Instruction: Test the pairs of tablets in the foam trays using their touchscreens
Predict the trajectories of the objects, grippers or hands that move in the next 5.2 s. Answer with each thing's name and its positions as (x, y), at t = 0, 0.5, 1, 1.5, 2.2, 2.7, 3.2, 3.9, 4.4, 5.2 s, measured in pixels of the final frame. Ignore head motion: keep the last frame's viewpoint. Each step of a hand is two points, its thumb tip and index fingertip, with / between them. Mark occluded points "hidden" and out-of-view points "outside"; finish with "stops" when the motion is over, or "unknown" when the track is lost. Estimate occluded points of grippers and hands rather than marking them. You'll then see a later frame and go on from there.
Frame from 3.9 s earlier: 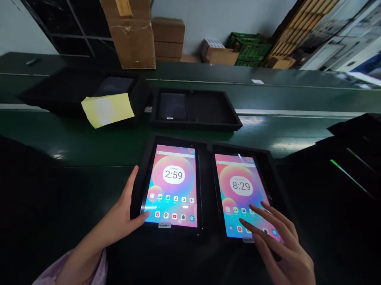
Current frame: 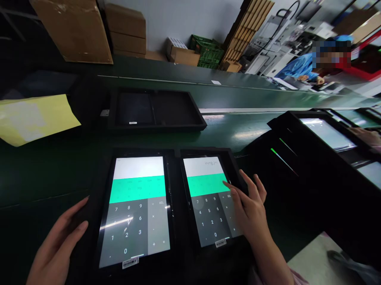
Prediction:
left hand: (86, 213)/(79, 199) (81, 224)/(84, 206) (81, 230)/(85, 209) (89, 224)/(88, 203) (109, 206)/(95, 182) (108, 204)/(95, 182) (108, 205)/(96, 182) (104, 202)/(94, 181) (107, 174)/(103, 163) (110, 172)/(104, 159)
right hand: (230, 192)/(221, 183) (190, 204)/(180, 196) (162, 198)/(154, 191) (159, 204)/(149, 195) (166, 198)/(156, 193) (158, 203)/(148, 195) (162, 200)/(153, 191) (184, 189)/(175, 181) (203, 185)/(194, 177) (211, 181)/(200, 176)

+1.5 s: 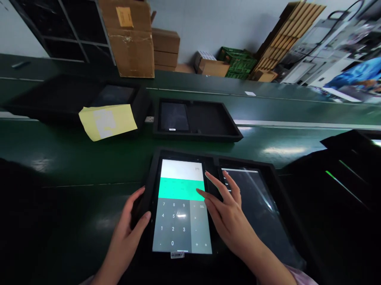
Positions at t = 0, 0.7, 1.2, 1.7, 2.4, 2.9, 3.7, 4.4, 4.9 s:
left hand: (148, 206)/(141, 189) (162, 194)/(147, 172) (161, 192)/(147, 172) (161, 193)/(148, 173) (159, 190)/(146, 171) (158, 167)/(153, 157) (160, 165)/(153, 155) (154, 172)/(153, 156) (163, 174)/(153, 156)
right hand: (205, 202)/(193, 192) (211, 198)/(200, 191) (204, 201)/(193, 192) (207, 198)/(197, 189) (234, 192)/(222, 183) (249, 193)/(236, 184) (260, 190)/(245, 184) (257, 195)/(243, 191) (261, 194)/(247, 190)

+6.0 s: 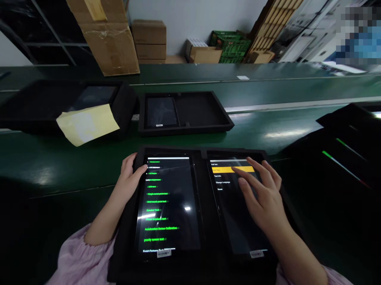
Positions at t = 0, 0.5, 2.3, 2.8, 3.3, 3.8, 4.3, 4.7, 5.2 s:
right hand: (240, 181)/(232, 171) (240, 186)/(229, 183) unknown

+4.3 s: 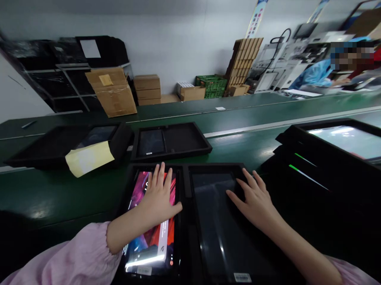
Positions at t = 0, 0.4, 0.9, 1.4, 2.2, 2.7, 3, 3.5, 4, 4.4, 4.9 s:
black foam tray with two tablets: (188, 222) (188, 222) (188, 222) (188, 222) (188, 222) (191, 219) (193, 214) (185, 213) stops
left hand: (178, 199)/(172, 168) (176, 170)/(171, 156) (125, 181)/(119, 169) (128, 193)/(123, 178) (138, 186)/(123, 167) (128, 190)/(123, 186) unknown
right hand: (228, 189)/(233, 182) (230, 185)/(233, 181) (233, 186)/(234, 181) (217, 207)/(207, 203) (252, 268)/(238, 263) (271, 232)/(275, 210) (266, 217)/(267, 196) (248, 241)/(235, 224) (253, 251)/(234, 241) (254, 263)/(236, 264) (260, 249)/(243, 233)

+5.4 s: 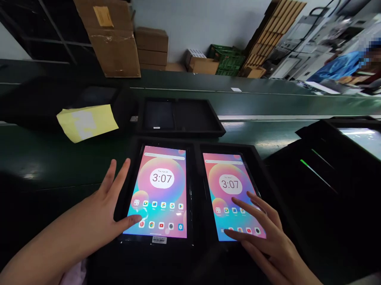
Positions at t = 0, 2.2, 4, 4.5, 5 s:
left hand: (137, 205)/(122, 162) (142, 164)/(130, 182) unknown
right hand: (244, 239)/(225, 232) (258, 177)/(247, 177) (237, 195)/(223, 193) (261, 178)/(249, 178) (256, 179)/(244, 178)

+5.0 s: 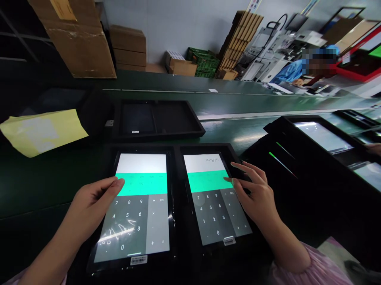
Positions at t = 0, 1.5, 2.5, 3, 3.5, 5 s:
left hand: (122, 182)/(104, 203) (112, 194)/(97, 166) (113, 191)/(94, 166) (106, 182)/(94, 165) (110, 169)/(105, 156) (112, 172)/(106, 155)
right hand: (232, 179)/(222, 179) (158, 201)/(146, 195) (159, 192)/(152, 192) (189, 175)/(180, 173) (205, 177)/(196, 172) (197, 191)/(188, 192)

